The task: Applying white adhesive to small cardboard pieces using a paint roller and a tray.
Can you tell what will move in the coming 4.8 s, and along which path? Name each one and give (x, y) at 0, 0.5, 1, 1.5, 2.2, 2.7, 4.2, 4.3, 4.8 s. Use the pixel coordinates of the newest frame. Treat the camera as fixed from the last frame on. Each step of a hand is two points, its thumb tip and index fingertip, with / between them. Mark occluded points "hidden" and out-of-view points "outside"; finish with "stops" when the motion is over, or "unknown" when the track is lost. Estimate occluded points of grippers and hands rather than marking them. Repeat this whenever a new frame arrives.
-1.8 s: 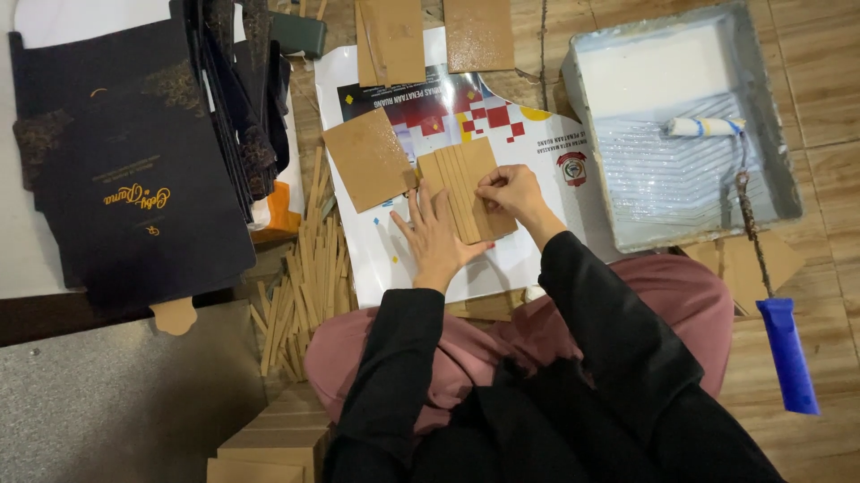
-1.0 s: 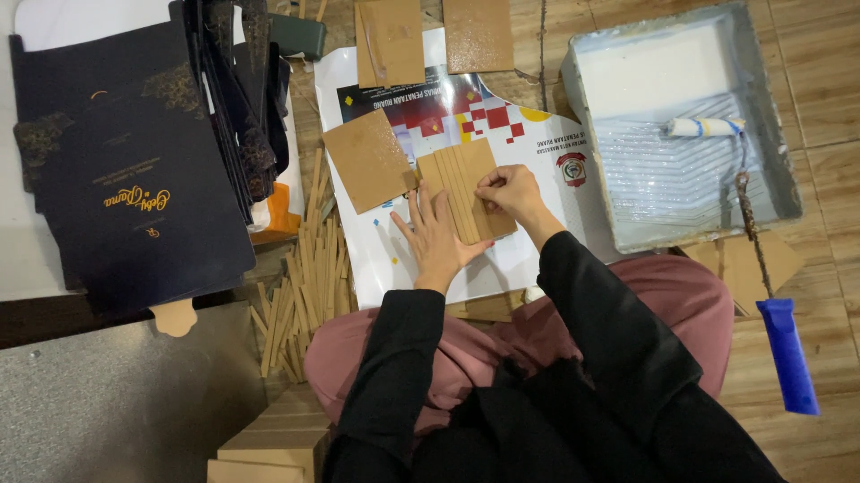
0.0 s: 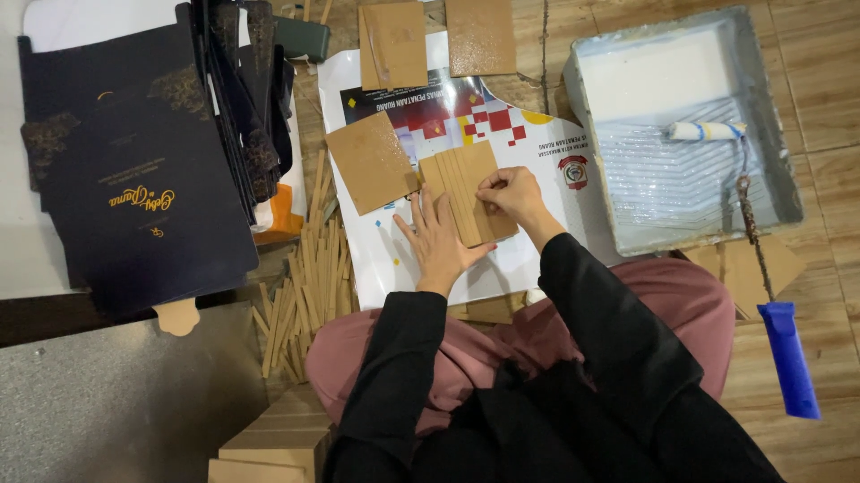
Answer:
paint roller with blue handle: (755, 241) (755, 241) (753, 236) (774, 241) (570, 270) (540, 280) (543, 292) (549, 299) (568, 336)
left hand: (491, 248)/(449, 195) (501, 246)/(449, 194) (480, 227)/(421, 191) (443, 237)/(425, 210) (492, 277)/(490, 229) (497, 282)/(491, 231) (496, 294)/(489, 235) (505, 297)/(488, 245) (430, 241)/(419, 222)
right hand: (481, 196)/(483, 191) (491, 188)/(487, 185) (728, 236)/(750, 221) (777, 286)/(767, 276) (601, 328)/(583, 273) (572, 332)/(555, 280) (572, 352)/(562, 300) (586, 362)/(568, 307) (609, 408)/(588, 344)

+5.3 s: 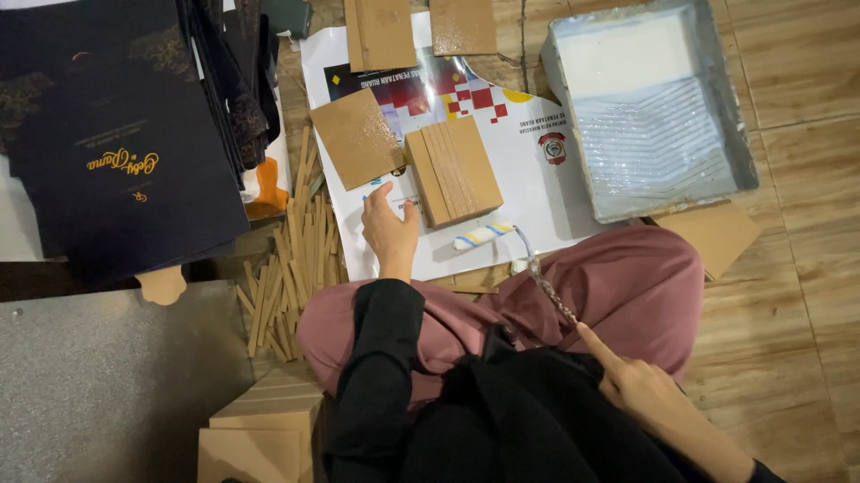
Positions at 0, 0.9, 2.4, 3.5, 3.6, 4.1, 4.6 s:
paint roller with blue handle: (566, 313) (543, 251) (692, 178) (696, 192) stops
left hand: (408, 207)/(391, 186) (423, 207)/(411, 191) (433, 211)/(417, 182) (438, 212)/(425, 195) (439, 213)/(425, 193) (435, 207)/(422, 191) (428, 206)/(424, 200)
right hand: (611, 383)/(591, 324) (574, 314)/(555, 262) (714, 234)/(710, 189) (505, 189)/(500, 179) (500, 190)/(496, 180) (496, 192)/(496, 181) (497, 192)/(503, 185)

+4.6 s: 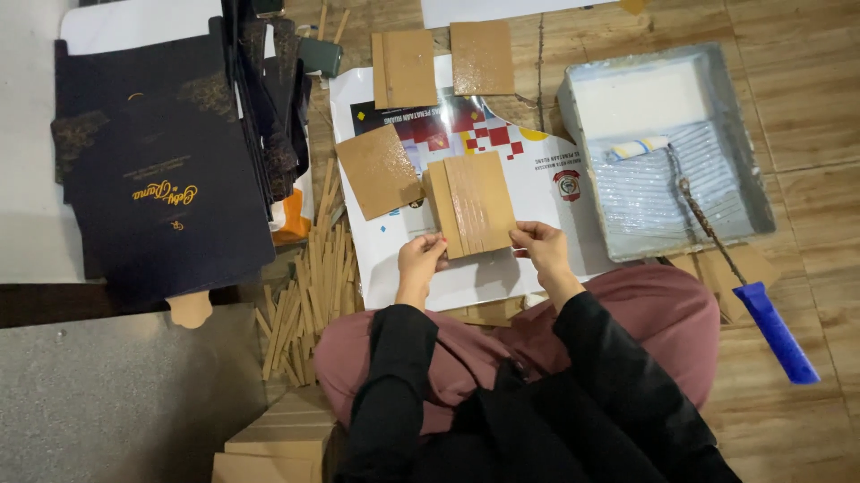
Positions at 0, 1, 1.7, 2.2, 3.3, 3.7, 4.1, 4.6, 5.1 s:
cardboard piece with thin strips: (473, 204) (470, 189) (454, 177) (425, 171) (401, 137) (410, 106) (384, 129) (362, 142) (356, 137)
left hand: (445, 243)/(442, 238) (438, 234)/(440, 224) (427, 231)/(427, 218) (410, 229)/(407, 217) (380, 185)/(378, 174) (387, 157)/(385, 146) (360, 198)/(357, 184) (349, 217)/(346, 201) (346, 213)/(345, 197)
right hand: (512, 232)/(518, 225) (522, 224)/(517, 220) (518, 230)/(509, 219) (558, 265)/(550, 253) (535, 244)/(545, 230) (528, 242)/(540, 227) (541, 224)/(549, 213) (405, 227)/(399, 228) (395, 210)/(389, 214)

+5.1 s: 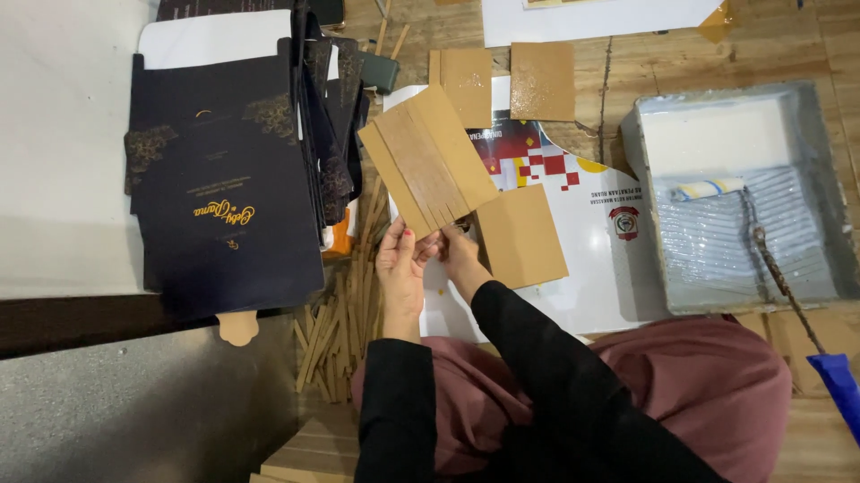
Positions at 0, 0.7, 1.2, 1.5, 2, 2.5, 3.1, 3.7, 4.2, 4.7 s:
paint roller with blue handle: (783, 286) (783, 286) (783, 286) (783, 286) (783, 286) (802, 281) (787, 314) (617, 322) (587, 265) (582, 282)
cardboard piece with thin strips: (427, 161) (426, 172) (431, 189) (421, 190) (416, 184) stops
left hand: (406, 234)/(405, 217) (409, 236)/(406, 223) (414, 232)/(408, 222) (409, 232)/(400, 222) (479, 264)/(473, 255) (501, 292)/(498, 298) stops
right hand: (448, 227)/(441, 231) (545, 276)/(544, 281) (553, 290)/(549, 294) (551, 289)/(547, 294) (549, 291)/(546, 295) (801, 315)/(839, 301) (809, 382)/(800, 357) (669, 396)/(636, 344) (624, 337)/(606, 285) (626, 349)/(599, 302)

